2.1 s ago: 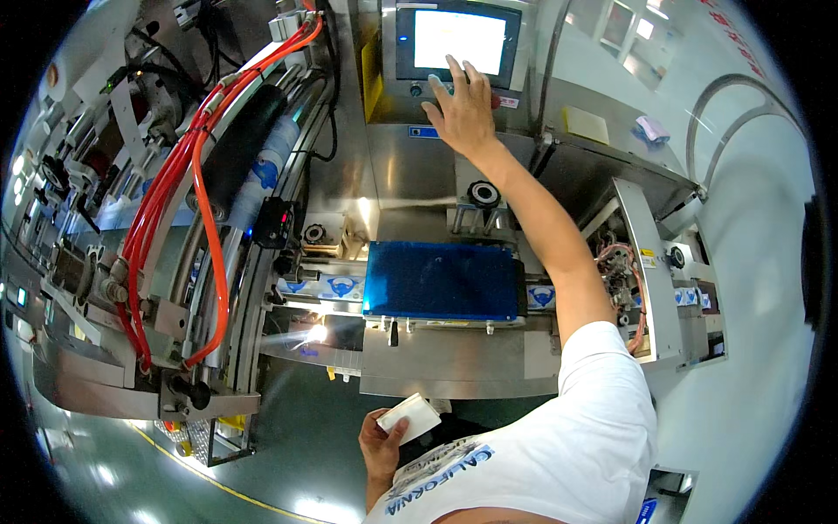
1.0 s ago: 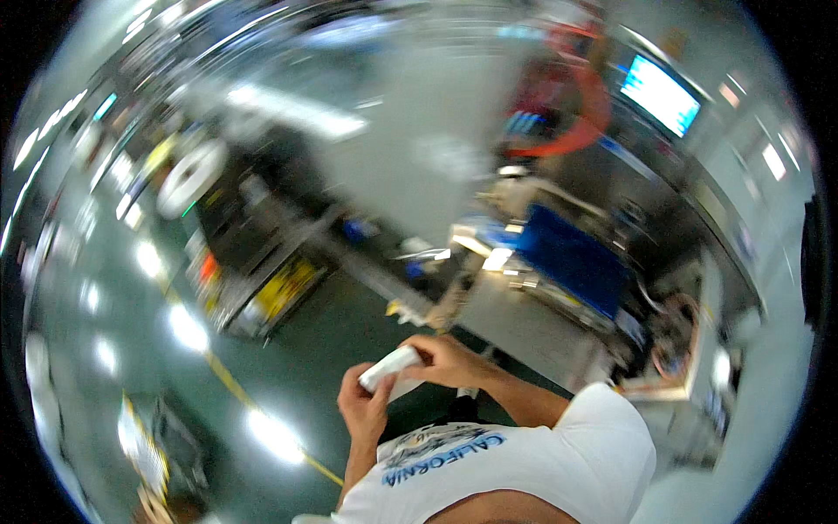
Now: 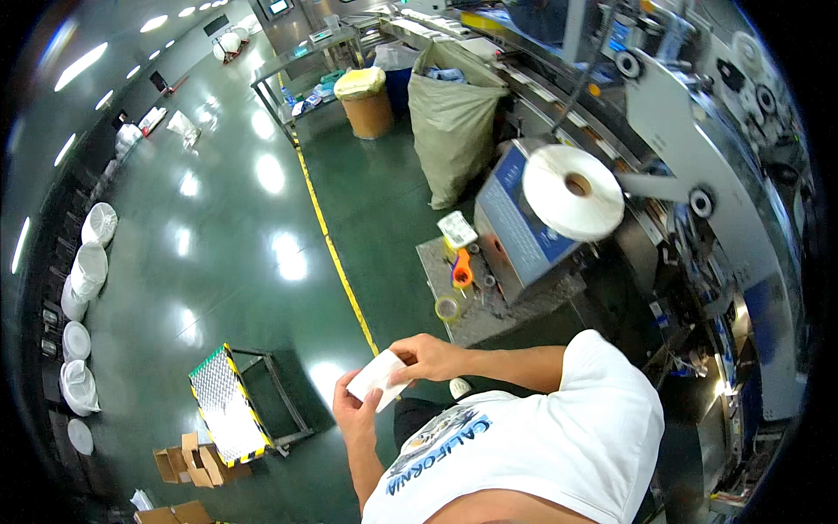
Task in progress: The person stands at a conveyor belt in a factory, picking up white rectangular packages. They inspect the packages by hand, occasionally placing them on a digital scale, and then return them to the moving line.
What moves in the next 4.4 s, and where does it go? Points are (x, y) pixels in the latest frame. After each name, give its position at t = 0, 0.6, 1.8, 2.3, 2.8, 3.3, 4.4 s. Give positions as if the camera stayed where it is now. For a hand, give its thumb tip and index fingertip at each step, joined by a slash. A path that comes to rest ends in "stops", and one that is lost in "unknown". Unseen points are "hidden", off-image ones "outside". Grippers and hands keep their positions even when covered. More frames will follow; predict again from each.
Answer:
white folded wipe stack: (380, 380) (306, 179) (352, 52) (375, 38) (391, 31) (387, 38) (375, 39)
left hand: (380, 388)/(359, 373) (303, 181)/(299, 176) (351, 52)/(353, 52) (373, 38)/(376, 38) (390, 32)/(395, 35) (386, 39)/(391, 41) (373, 38)/(375, 39)
right hand: (392, 380)/(389, 369) (308, 177)/(317, 178) (353, 50)/(357, 51) (374, 37)/(380, 39) (387, 28)/(394, 27) (382, 37)/(389, 35) (375, 38)/(379, 40)

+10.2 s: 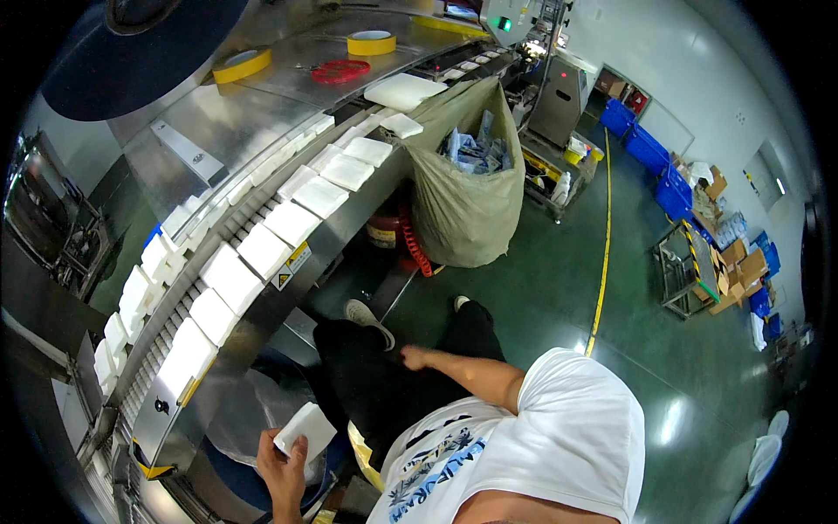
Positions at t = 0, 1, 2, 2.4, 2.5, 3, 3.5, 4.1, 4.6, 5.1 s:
white folded wipe stack: (305, 432) (308, 440) (299, 441) (297, 433) (302, 437) (338, 438) (363, 406) (364, 410) (360, 409) (367, 368)
left hand: (303, 435)/(293, 435) (310, 453)/(296, 447) (303, 453)/(290, 448) (291, 440)/(287, 440) (295, 442)/(291, 444) (339, 443)/(335, 446) (378, 508)/(376, 518) (332, 506)/(325, 517) (358, 484)/(347, 495) (383, 496)/(367, 505)
right hand: (402, 359)/(406, 359) (422, 360)/(435, 365) (391, 349)/(396, 344) (307, 361)/(295, 405) (317, 403)/(299, 419) (346, 428)/(337, 425) (363, 399)/(357, 401) (366, 405)/(359, 401) (363, 403)/(354, 400) (370, 364)/(361, 363)

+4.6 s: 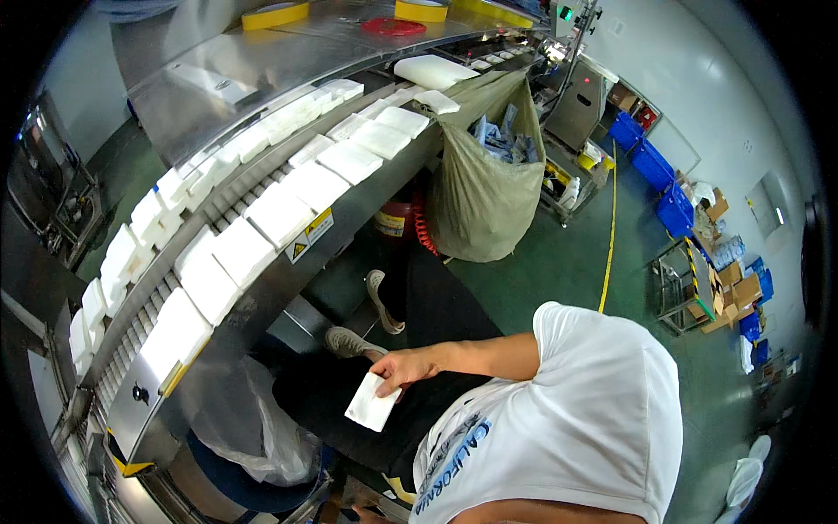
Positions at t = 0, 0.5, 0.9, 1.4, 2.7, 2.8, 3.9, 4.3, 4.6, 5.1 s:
white folded wipe stack: (373, 401) (383, 357) (387, 353) (386, 357) (382, 360) (383, 361) (361, 383) (326, 395) (317, 415) (314, 428)
smartphone: hidden (368, 496) (306, 368) (306, 364) hidden hidden hidden hidden hidden hidden
left hand: (353, 480)/(340, 491) (385, 497)/(366, 505) (337, 374)/(278, 381) (338, 369)/(279, 379) (342, 469)/(329, 471) (341, 468)/(329, 471) (363, 473)/(351, 470) (355, 462)/(275, 412) (335, 438)/(295, 412) (315, 439)/(296, 431)
right hand: (378, 395)/(366, 390) (388, 352)/(377, 350) (392, 346)/(383, 345) (390, 351)/(380, 349) (388, 355)/(378, 352) (388, 355)/(378, 352) (374, 375)/(356, 366) (342, 393)/(317, 371) (331, 417)/(301, 389) (318, 423)/(312, 405)

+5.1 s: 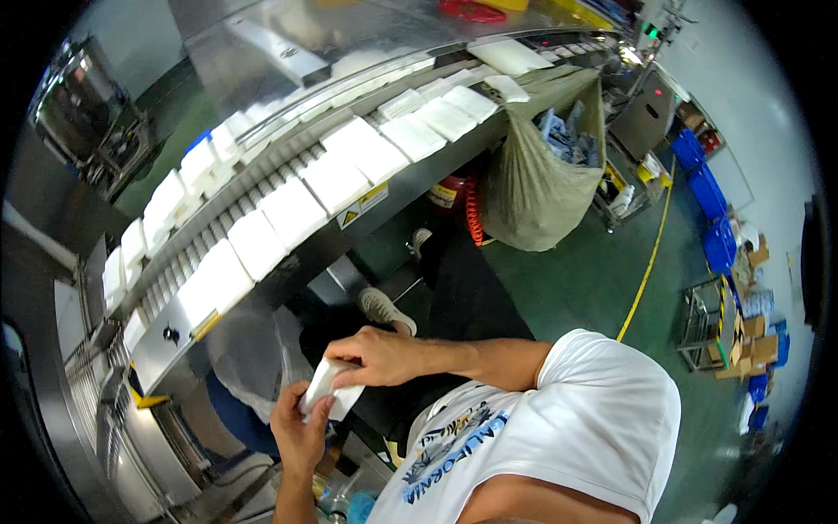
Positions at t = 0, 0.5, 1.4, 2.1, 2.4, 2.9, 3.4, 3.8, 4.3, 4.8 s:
white folded wipe stack: (333, 388) (328, 382) (336, 385) (339, 371) (342, 336) (280, 166) (288, 176) hidden hidden hidden
white folded wipe stack: hidden hidden hidden hidden hidden hidden hidden hidden (220, 233) (182, 323)
left hand: (332, 399)/(315, 388) (318, 394)/(309, 386) (327, 396)/(310, 385) (261, 385)/(280, 388) (268, 383)/(286, 389) (291, 382)/(300, 382) (297, 381)/(306, 380) (301, 381)/(310, 382) (296, 379)/(306, 382) (258, 401)/(259, 361)
right hand: (338, 386)/(336, 367) (335, 377)/(328, 366) (346, 382)/(337, 373) (348, 366)/(340, 359) (352, 324)/(346, 320) (285, 154)/(289, 158) (301, 146)/(318, 141) (220, 214)/(231, 205) (224, 229)/(239, 217) (178, 309)/(199, 291)

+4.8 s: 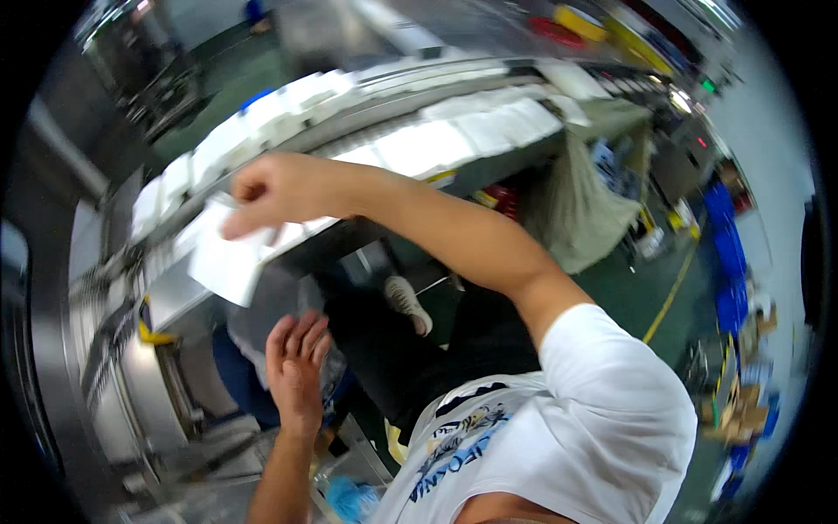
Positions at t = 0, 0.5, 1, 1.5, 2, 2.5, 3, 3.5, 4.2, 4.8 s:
white folded wipe stack: (229, 254) (303, 328) (314, 335) (334, 319) (319, 336) (319, 336) (326, 337) (319, 338) (319, 322) (315, 118)
white folded wipe stack: hidden hidden (271, 180) (340, 133) (345, 123) (326, 123) (310, 144) hidden hidden hidden
left hand: (289, 353)/(293, 315) (300, 341)/(291, 326) (312, 347)/(299, 331) (316, 346)/(305, 329) (316, 346)/(305, 329) (316, 347)/(305, 332) (328, 348)/(314, 335) (316, 346)/(303, 331) (318, 344)/(308, 328) (364, 355)/(363, 363)
right hand: (232, 238)/(256, 227) (273, 270)/(296, 266) (282, 179)/(294, 171) (314, 142)/(317, 143) (344, 103)/(353, 105) (322, 108)/(339, 112) (321, 127)/(331, 131) (321, 301)/(314, 261) (328, 311)/(321, 296) (329, 98)/(329, 109)

